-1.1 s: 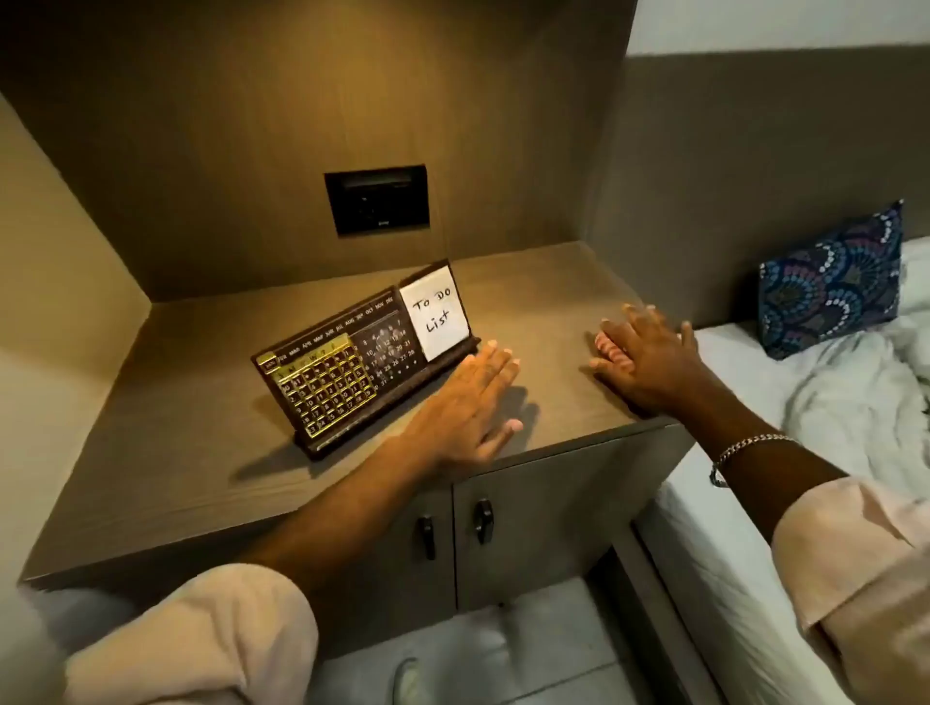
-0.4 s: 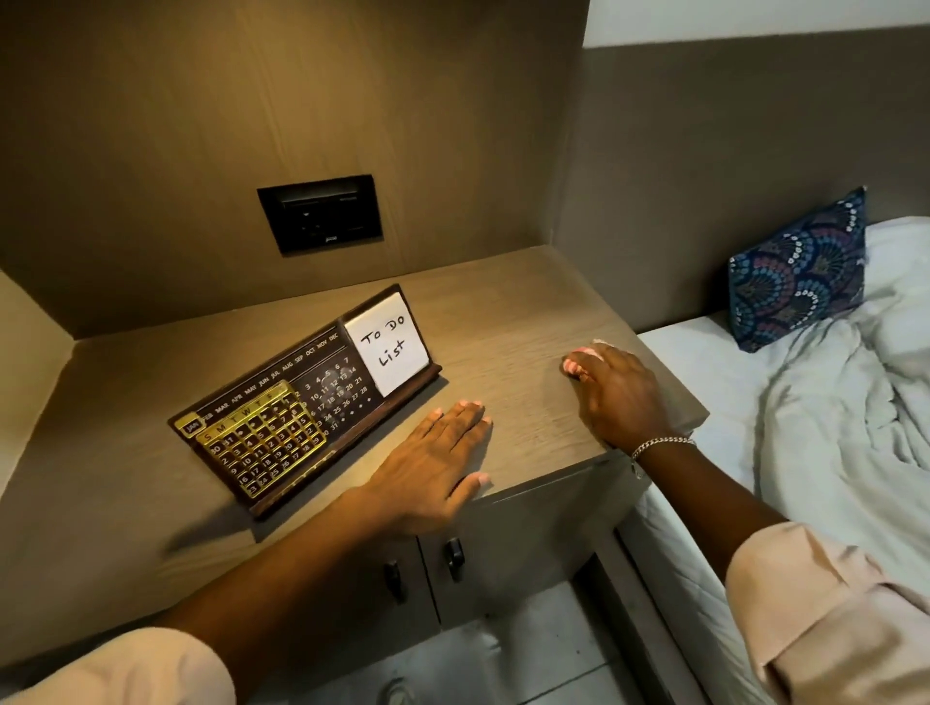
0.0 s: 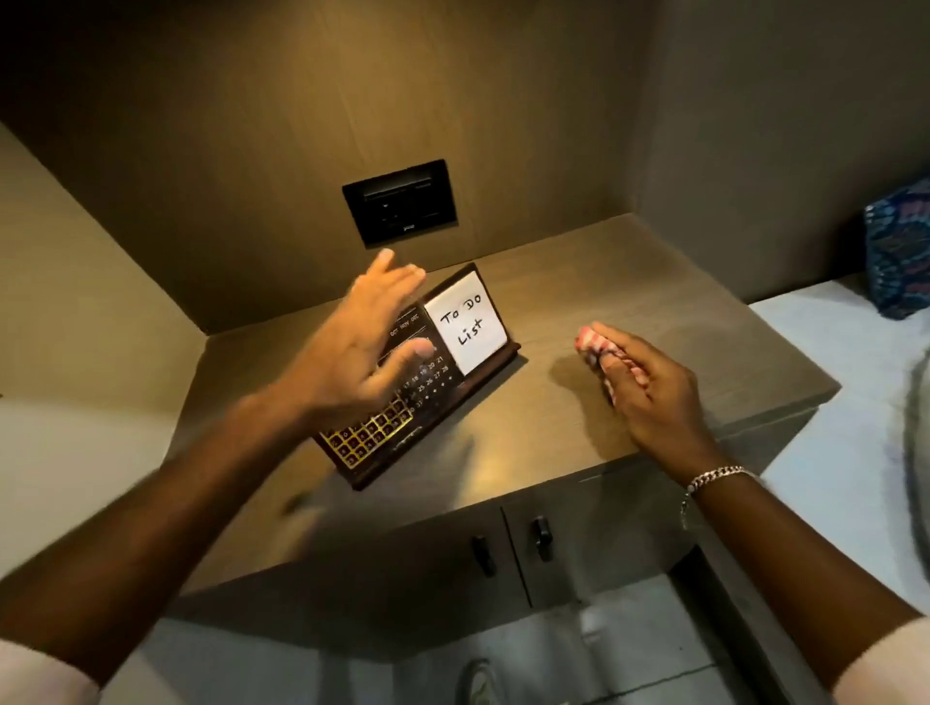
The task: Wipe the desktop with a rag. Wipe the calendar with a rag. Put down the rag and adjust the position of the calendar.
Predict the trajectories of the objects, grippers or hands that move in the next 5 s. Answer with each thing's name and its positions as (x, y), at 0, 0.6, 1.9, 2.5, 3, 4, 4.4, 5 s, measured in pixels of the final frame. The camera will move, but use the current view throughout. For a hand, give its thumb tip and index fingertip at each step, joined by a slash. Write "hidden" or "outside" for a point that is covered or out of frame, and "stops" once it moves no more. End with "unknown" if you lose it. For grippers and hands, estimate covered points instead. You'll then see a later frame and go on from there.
red and white checkered rag: (604, 353) (436, 355) (419, 374) (439, 354) (445, 363) (451, 381) (513, 355) (675, 337)
brown desk calendar with to-do list: (414, 378) (397, 362) (401, 369) (408, 375) (412, 377) (412, 383) (401, 382) (432, 393)
left hand: (427, 340)/(417, 272) (359, 371)/(410, 291) (381, 371)/(420, 295) (387, 380)/(428, 298) (397, 387)/(431, 297) (398, 411)/(435, 301) (393, 398)/(429, 294) (437, 385)/(425, 297)
right hand: (609, 357)/(601, 323) (435, 366)/(447, 327) (428, 353)/(437, 337) (440, 354)/(439, 331) (448, 368)/(449, 344) (446, 385)/(453, 367) (507, 319)/(508, 310) (636, 370)/(651, 331)

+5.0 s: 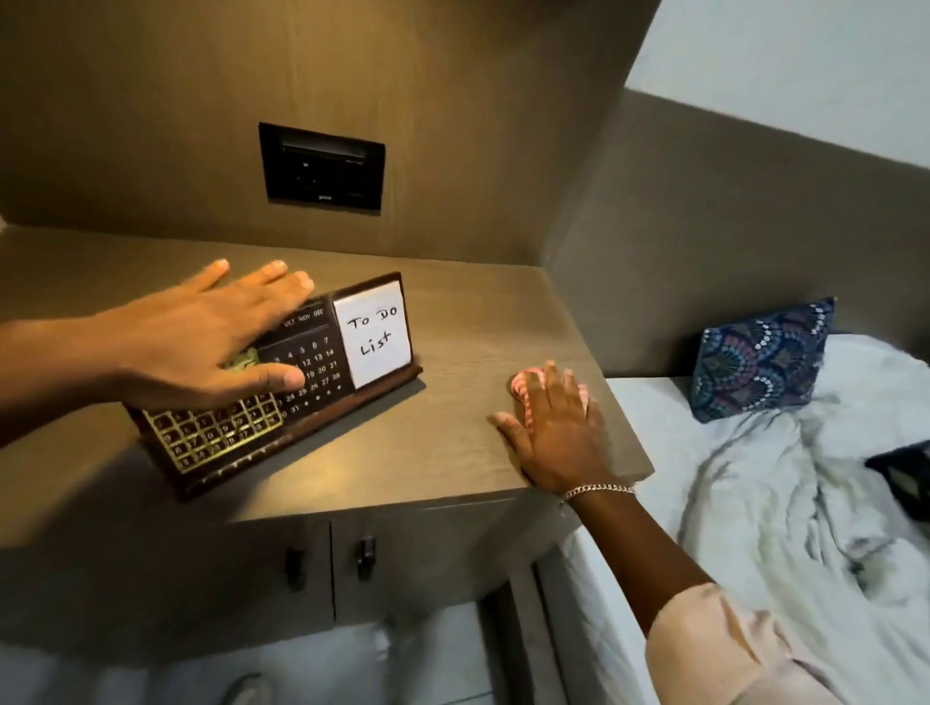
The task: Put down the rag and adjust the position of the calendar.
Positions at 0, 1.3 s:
red and white checkered rag: (543, 392) (556, 411)
brown desk calendar with to-do list: (285, 382) (310, 244)
left hand: (293, 376)/(313, 275) (140, 220)/(202, 237)
right hand: (502, 413)/(525, 381) (407, 300)/(415, 281)

